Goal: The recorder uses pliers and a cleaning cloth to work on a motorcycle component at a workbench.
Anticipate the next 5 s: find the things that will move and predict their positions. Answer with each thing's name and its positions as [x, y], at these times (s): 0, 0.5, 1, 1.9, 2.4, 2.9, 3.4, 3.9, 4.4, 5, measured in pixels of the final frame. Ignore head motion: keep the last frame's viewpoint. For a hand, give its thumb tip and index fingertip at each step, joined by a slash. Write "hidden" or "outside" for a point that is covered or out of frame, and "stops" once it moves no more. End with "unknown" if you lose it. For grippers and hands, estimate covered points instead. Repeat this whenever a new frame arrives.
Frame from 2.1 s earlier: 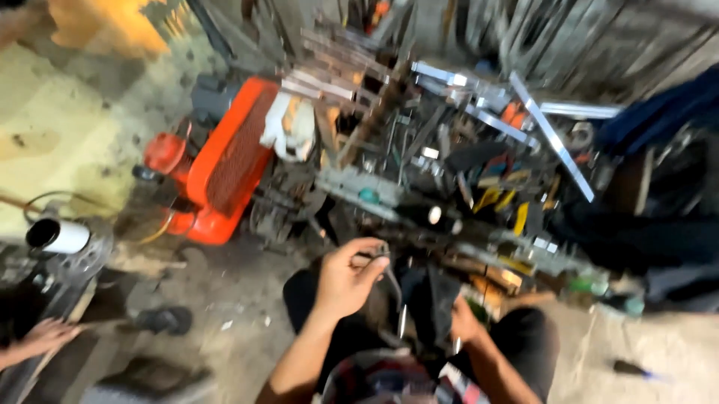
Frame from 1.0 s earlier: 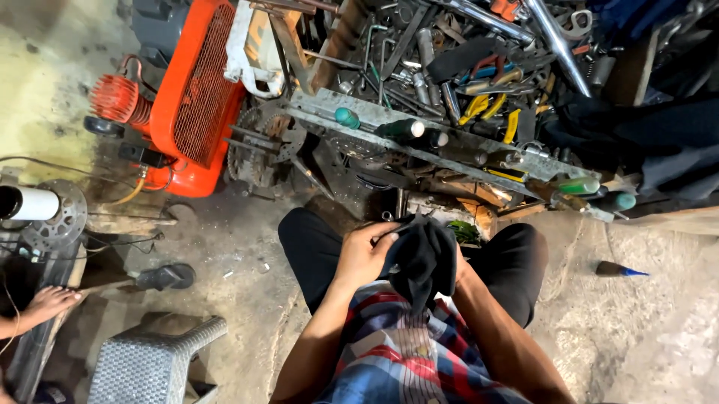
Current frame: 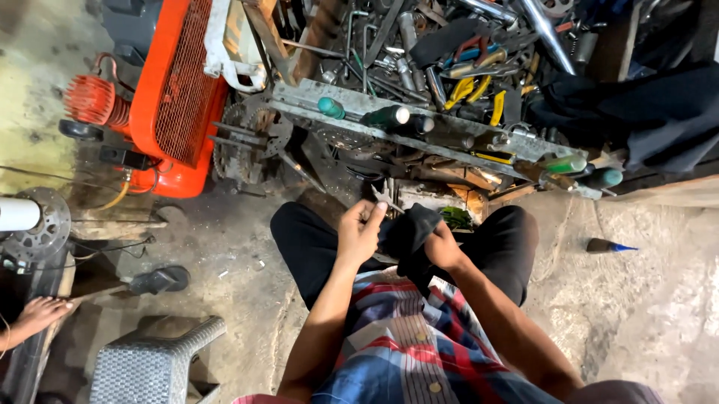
bare metal pliers: [382, 201] [377, 203] [358, 219] [394, 232] [401, 219] [387, 207] [383, 207] hidden hidden [405, 242]
dark cleaning cloth: [410, 238] [417, 234] [432, 243] [419, 215] [424, 244] [417, 225] [427, 229] [414, 215] [422, 213] [437, 217]
left hand: [384, 206]/[377, 224] [392, 211]/[393, 214] [359, 217]/[368, 230] [398, 232]/[402, 249] [398, 222]/[392, 237] [379, 212]/[382, 229] [372, 207]/[385, 217] [417, 242]/[419, 251] [424, 248]/[416, 257] [413, 256]/[405, 234]
right hand: [418, 229]/[408, 224] [413, 238]/[403, 230] [438, 242]/[437, 241] [405, 236]/[407, 230] [420, 223]/[410, 225] [417, 230]/[408, 225] [430, 232]/[423, 223] [438, 206]/[427, 204] [447, 199]/[428, 200] [447, 214]/[442, 209]

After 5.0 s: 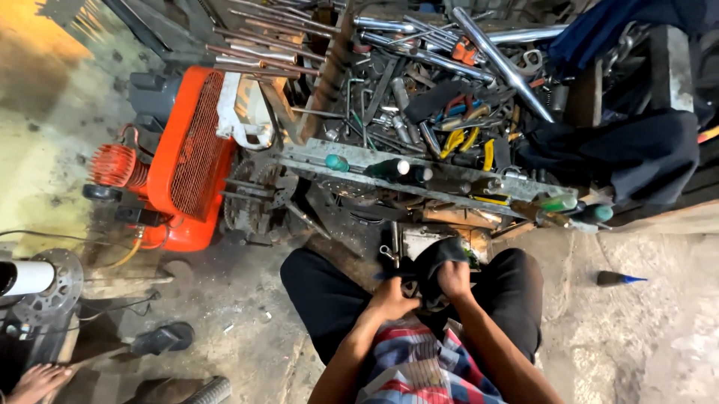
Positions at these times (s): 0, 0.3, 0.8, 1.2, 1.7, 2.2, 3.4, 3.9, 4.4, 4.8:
bare metal pliers: [409, 288] [401, 270] [397, 274] [394, 274] [397, 292] [397, 282] [398, 288] [395, 292] [398, 289] [391, 283]
dark cleaning cloth: [438, 263] [451, 260] [434, 266] [439, 269] [417, 282] [428, 271] [421, 280] stops
left hand: [417, 302]/[408, 281] [416, 286]/[409, 272] [388, 264]/[408, 271] [382, 275]/[395, 280] [408, 300]/[398, 279] [406, 293]/[393, 268] [410, 300]/[398, 284] [403, 300]/[398, 283] [404, 304]/[403, 284] [390, 286]/[395, 280]
right hand: [448, 259]/[442, 254] [457, 257]/[447, 251] [443, 252]/[431, 249] [453, 253]/[431, 252] [423, 276]/[418, 267] [425, 280]/[422, 271] [434, 272]/[428, 272] [426, 298]/[427, 284] [435, 288]/[435, 282] [430, 289]/[426, 281]

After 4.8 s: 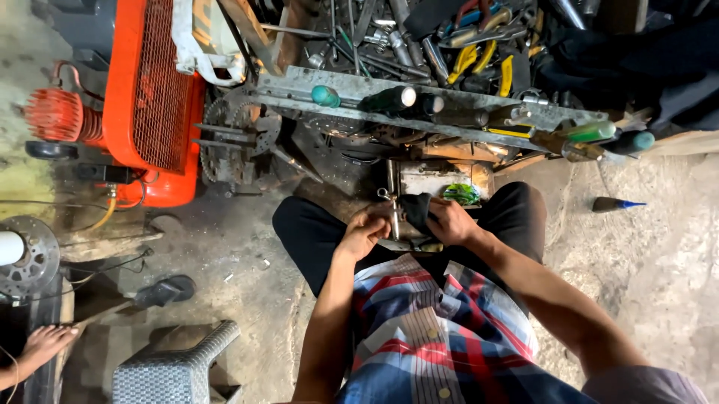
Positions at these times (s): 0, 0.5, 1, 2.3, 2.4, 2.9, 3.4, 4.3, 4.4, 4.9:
bare metal pliers: [385, 219] [375, 218] [373, 218] [371, 222] [371, 223] [370, 221] [372, 220] [371, 220] [373, 222] [382, 211]
dark cleaning cloth: [416, 211] [402, 225] [401, 218] [398, 222] [399, 223] [396, 222] [416, 206] [389, 219] [390, 222] [399, 221]
left hand: [385, 222]/[390, 215] [380, 210]/[382, 212] [374, 209]/[377, 210] [361, 204]/[374, 210] [360, 204]/[374, 210] [354, 203]/[369, 209] [353, 203]/[369, 208] [364, 205]/[375, 215] [368, 207]/[378, 214] [386, 213]/[380, 214]
right hand: [428, 222]/[423, 213] [412, 223]/[409, 220] [411, 223]/[415, 228] [411, 235]/[404, 225] [412, 234]/[406, 222] [410, 235]/[405, 224] [420, 217]/[417, 219] [391, 244]/[397, 227] [393, 245]/[400, 229] [400, 235]/[403, 229]

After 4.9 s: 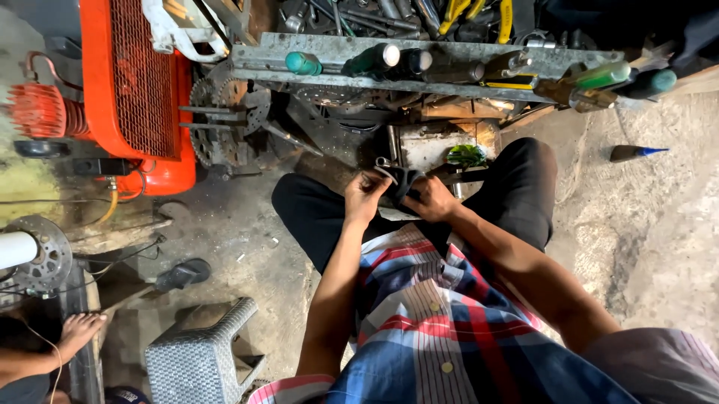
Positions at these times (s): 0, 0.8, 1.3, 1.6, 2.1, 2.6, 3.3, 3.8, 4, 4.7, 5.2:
bare metal pliers: [384, 177] [370, 187] [363, 195] [368, 196] [388, 183] [380, 192] [394, 193] [379, 183] [385, 176] [389, 172] [377, 176]
dark cleaning cloth: [402, 186] [396, 199] [398, 199] [417, 180] [407, 175] [401, 184] [408, 193] [414, 177] [405, 174] [415, 180] [417, 168]
left hand: [388, 179]/[382, 181] [362, 167]/[368, 182] [357, 171]/[355, 189] [359, 171]/[352, 190] [406, 171]/[386, 186] [366, 157]/[371, 178] [365, 157]/[375, 168] [326, 156]/[347, 185] [335, 158]/[354, 182] [339, 160]/[361, 180] [320, 167]/[346, 157]
right hand: [405, 201]/[407, 195] [406, 208]/[403, 204] [403, 204]/[404, 198] [418, 181]/[413, 180] [407, 188]/[414, 190] [412, 192]/[400, 181] [412, 197]/[401, 191] [415, 178]/[409, 172] [402, 191]/[396, 182] [410, 186]/[404, 186] [415, 190]/[410, 185]

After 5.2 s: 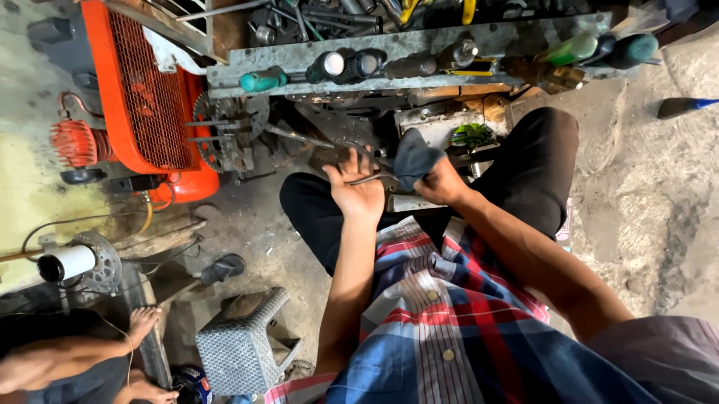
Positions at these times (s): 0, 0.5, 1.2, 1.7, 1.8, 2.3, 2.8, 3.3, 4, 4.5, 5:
bare metal pliers: [380, 169] [383, 155] [379, 155] [385, 158] [384, 161] [371, 170] [380, 177] [383, 175] [376, 188] [377, 184] [377, 169]
dark cleaning cloth: [415, 159] [428, 145] [419, 156] [420, 165] [426, 159] [419, 172] [409, 180] [410, 169] [421, 153] [409, 185] [410, 179]
left hand: [323, 168]/[346, 155] [342, 165]/[364, 161] [344, 176]/[368, 170] [359, 177]/[385, 156] [349, 177]/[377, 173] [316, 170]/[344, 184] [327, 169]/[354, 188] [333, 167]/[361, 186] [318, 176]/[349, 173] [347, 165]/[361, 169] [385, 170]/[371, 160]
right hand: [416, 181]/[409, 177] [416, 166]/[411, 160] [421, 162]/[415, 163] [423, 165]/[411, 164] [421, 165]/[411, 162] [420, 171]/[413, 173] [414, 182]/[403, 181] [414, 187]/[403, 185] [417, 187]/[411, 177] [412, 199]/[405, 194] [409, 191]/[401, 184]

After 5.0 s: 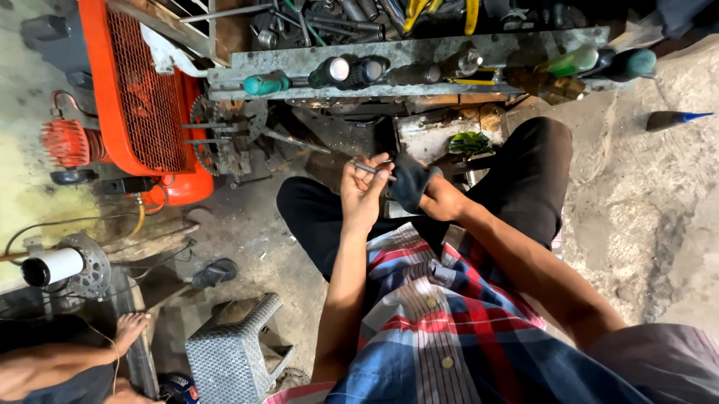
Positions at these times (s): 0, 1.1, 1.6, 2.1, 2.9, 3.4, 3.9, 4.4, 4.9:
bare metal pliers: [376, 171] [383, 177] [380, 185] [377, 186] [371, 184] [384, 173] [407, 179] [407, 171] [403, 197]
dark cleaning cloth: [409, 182] [413, 186] [414, 181] [413, 188] [407, 184] [421, 180] [436, 164] [419, 173] [415, 197]
left hand: [384, 172]/[371, 162] [388, 179]/[380, 154] [353, 167]/[373, 172] [338, 169]/[356, 174] [318, 176]/[338, 176] [360, 168]/[359, 156] [393, 188]/[391, 178] [408, 186]/[403, 185] [392, 174]/[401, 165]
right hand: [408, 193]/[400, 186] [417, 193]/[404, 187] [413, 191]/[409, 192] [412, 189]/[405, 191] [407, 187]/[401, 185] [425, 168]/[418, 167] [436, 155]/[429, 152] [424, 175]/[418, 178] [417, 194]/[404, 192]

